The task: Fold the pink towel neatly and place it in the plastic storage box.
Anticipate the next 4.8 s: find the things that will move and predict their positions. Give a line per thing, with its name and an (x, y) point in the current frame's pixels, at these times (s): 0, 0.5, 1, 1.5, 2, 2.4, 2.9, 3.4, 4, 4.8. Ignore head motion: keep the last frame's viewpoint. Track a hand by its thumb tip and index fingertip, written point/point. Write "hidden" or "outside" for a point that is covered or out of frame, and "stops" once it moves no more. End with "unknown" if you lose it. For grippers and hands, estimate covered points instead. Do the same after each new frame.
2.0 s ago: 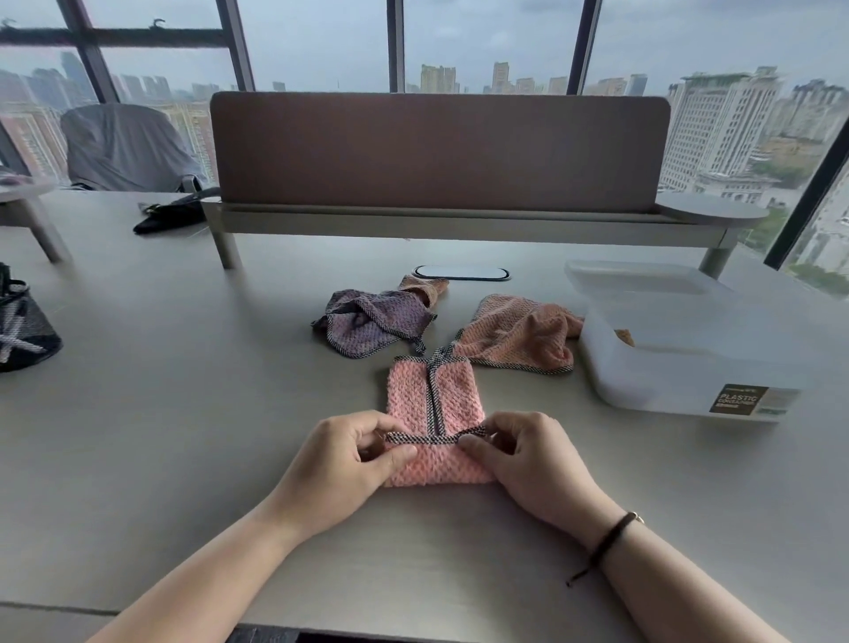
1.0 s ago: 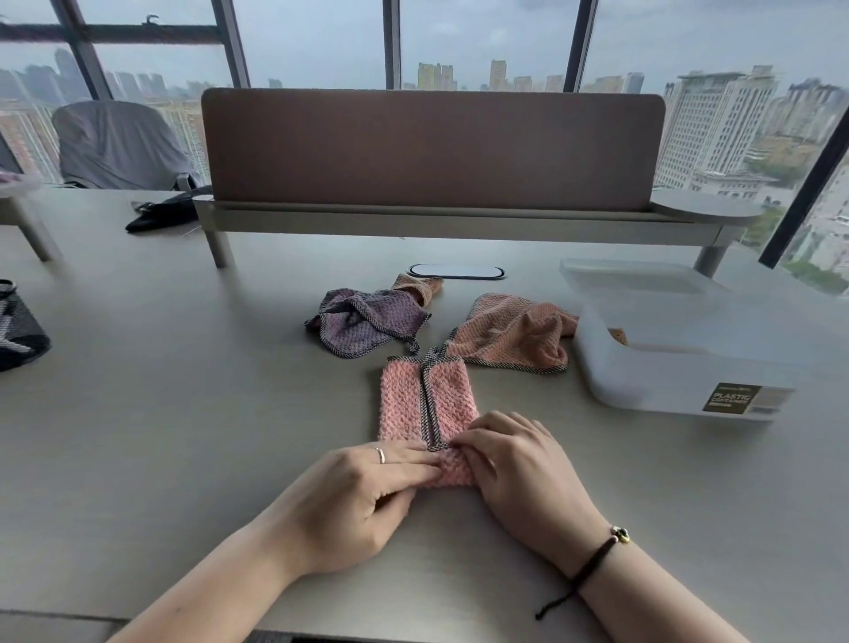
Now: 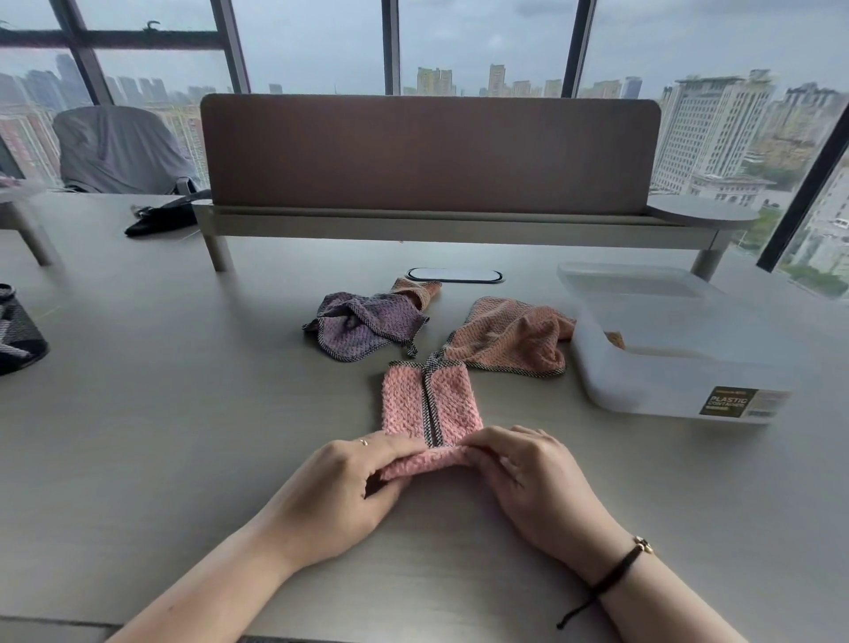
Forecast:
left hand: (407, 480)/(428, 441) (398, 442)/(392, 430) (407, 402)/(392, 407) (427, 426)/(393, 403) (396, 424)/(415, 419) (430, 462)/(437, 413) (410, 425)/(408, 408) (414, 388)/(397, 387) (418, 397)/(392, 394) (423, 384)/(408, 363)
right hand: (463, 451)/(460, 443) (461, 442)/(468, 421) (456, 412)/(464, 402) (458, 407)/(466, 399) (461, 418)/(455, 412) (444, 449)/(446, 412) (463, 442)/(470, 417) (460, 391)/(475, 394) (463, 390)/(477, 387) (474, 439)/(493, 405)

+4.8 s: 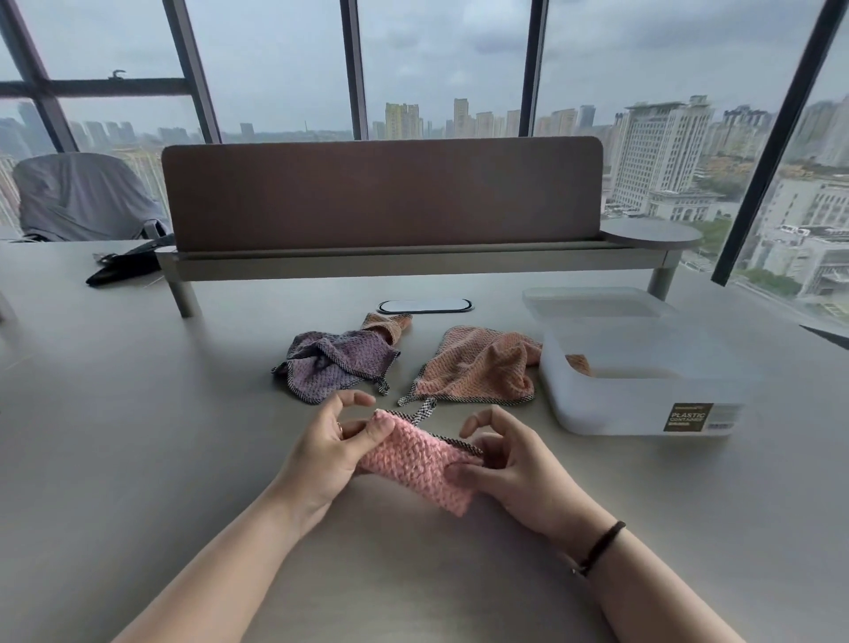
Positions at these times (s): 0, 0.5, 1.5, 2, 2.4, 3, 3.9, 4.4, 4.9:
bright pink towel: (417, 460) (588, 338) (619, 378) (614, 372) stops
dusty salmon-pink towel: (479, 366) (479, 366) (479, 366) (479, 366) (479, 366) (454, 387) (417, 400) (407, 427) (423, 491)
left hand: (391, 425)/(377, 403) (579, 292)/(573, 288) (615, 348)/(619, 354) (528, 312)/(542, 320) (393, 415)/(394, 392) (395, 408)/(408, 402) (339, 373)/(348, 366) (324, 352)/(333, 359) (334, 400)/(326, 400)
right hand: (445, 478)/(462, 441) (609, 356)/(616, 356) (643, 382)/(644, 389) (549, 330)/(550, 338) (437, 408)/(447, 393) (424, 433)/(422, 407) (490, 379)/(488, 391) (516, 340)/(493, 347) (475, 384)/(475, 381)

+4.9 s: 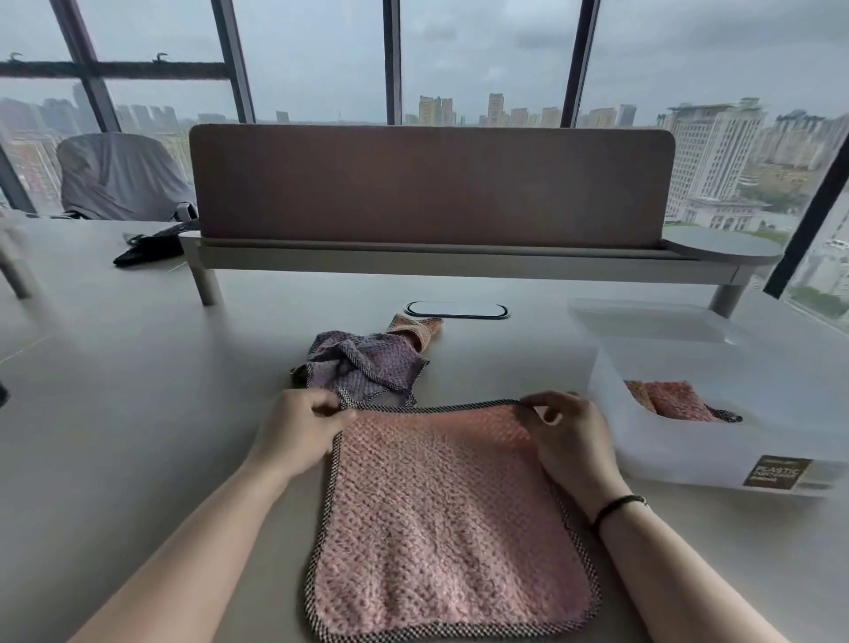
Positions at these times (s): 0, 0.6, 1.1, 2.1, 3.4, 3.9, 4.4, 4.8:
dusty salmon-pink towel: (446, 520) (440, 509) (441, 512) (440, 510) (459, 500) (456, 489) (455, 481) (453, 472)
left hand: (355, 413)/(346, 413) (363, 425)/(353, 427) (357, 459)/(350, 438) (378, 434)/(379, 419) (446, 481)/(436, 419) (469, 594)/(454, 550) (464, 537)/(445, 531) (413, 512)/(427, 478)
right hand: (514, 408)/(515, 404) (519, 436)/(531, 453) (521, 464)/(530, 457) (522, 437)/(536, 441) (482, 451)/(483, 408) (459, 567)/(474, 559) (461, 568)/(464, 537) (485, 505)/(481, 487)

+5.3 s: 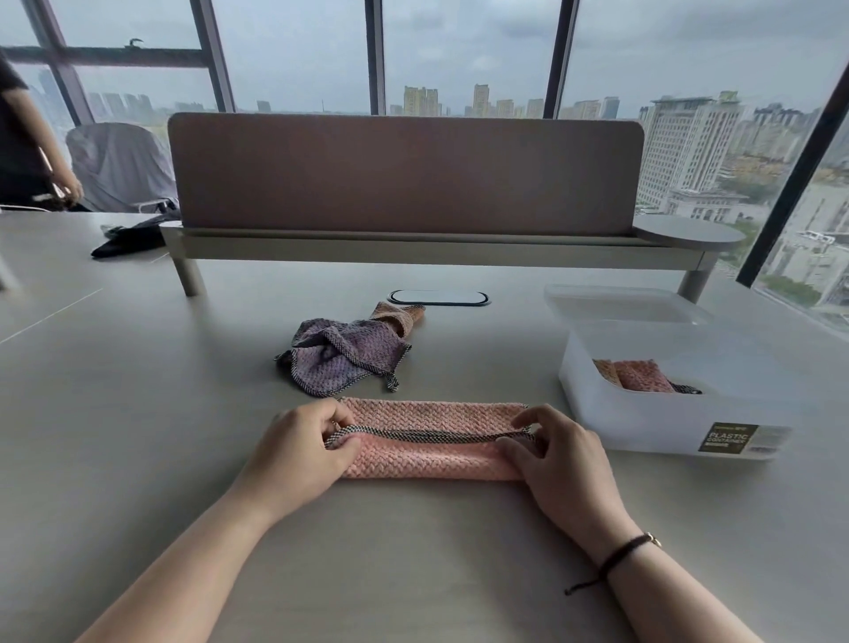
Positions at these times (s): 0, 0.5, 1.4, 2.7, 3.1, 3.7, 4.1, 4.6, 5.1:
dusty salmon-pink towel: (431, 440) (432, 441) (467, 464) (465, 430) (469, 448) (469, 441) (471, 433) stops
left hand: (361, 443)/(352, 431) (364, 446)/(364, 429) (453, 467)/(462, 431) (454, 490)/(452, 408) (450, 520)/(460, 436) (452, 549)/(446, 476) (450, 457)/(420, 471) (450, 434)/(420, 452) (458, 445)/(455, 420)
right hand: (497, 444)/(511, 428) (498, 441)/(500, 435) (424, 544)/(427, 523) (445, 472)/(430, 432) (538, 493)/(498, 480) (502, 486)/(499, 479) (499, 450)/(513, 461) (489, 445)/(503, 446) (487, 447)/(500, 416)

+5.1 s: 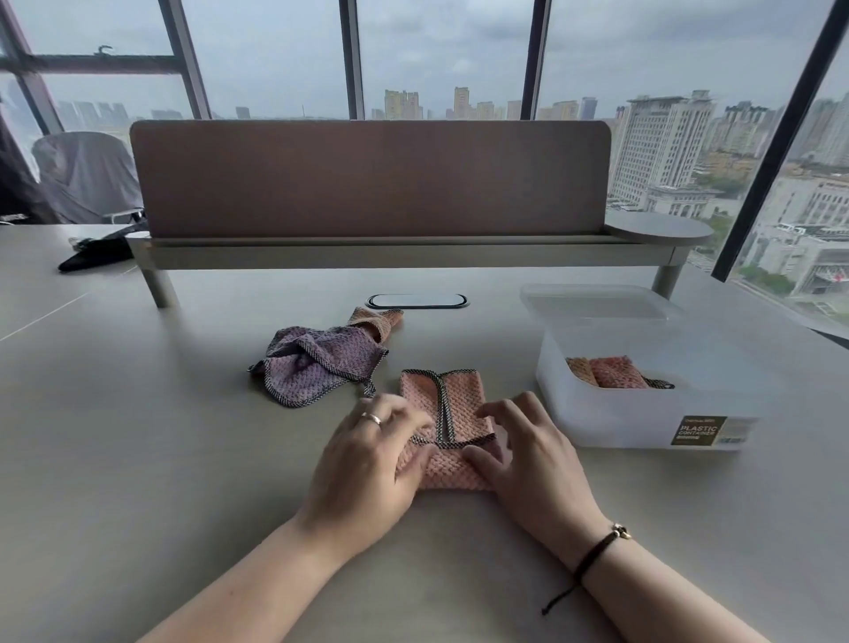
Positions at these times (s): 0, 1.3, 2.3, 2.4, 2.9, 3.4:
dusty salmon-pink towel: (446, 431) (443, 427) (436, 417) (435, 412) (433, 439) (430, 432)
left hand: (433, 450)/(430, 425) (418, 447)/(418, 432) (446, 469)/(449, 426) (442, 472)/(449, 423) (418, 476)/(432, 431) (407, 419)/(391, 406)
right hand: (463, 450)/(475, 418) (481, 452)/(482, 438) (459, 430)/(454, 423) (446, 448)/(441, 420) (459, 449)/(452, 429) (459, 409)/(474, 413)

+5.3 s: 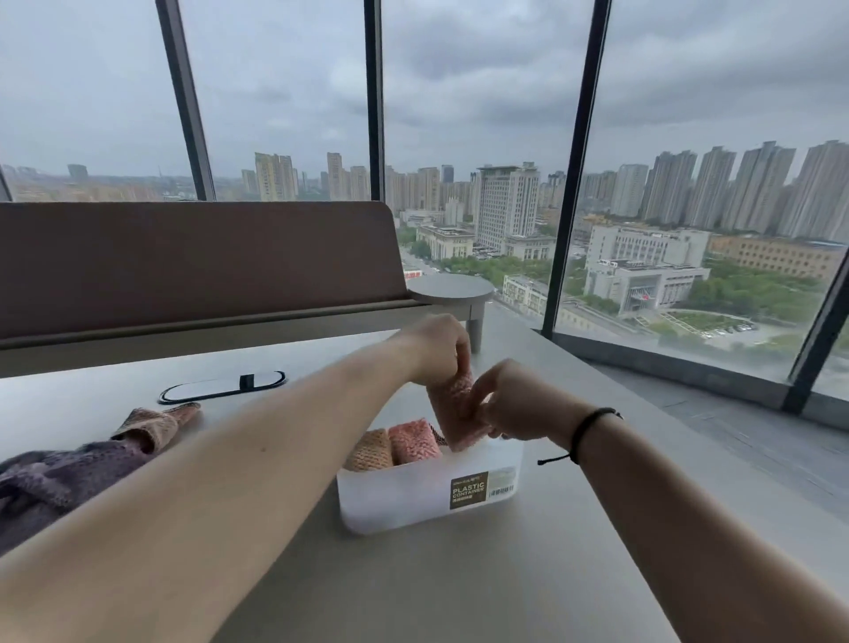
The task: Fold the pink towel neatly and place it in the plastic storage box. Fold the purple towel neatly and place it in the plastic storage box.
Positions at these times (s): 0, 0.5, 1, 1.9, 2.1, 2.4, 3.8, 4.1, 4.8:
dusty salmon-pink towel: (459, 411) (456, 423) (453, 434) stops
purple towel: hidden hidden hidden outside outside (15, 539) outside outside outside

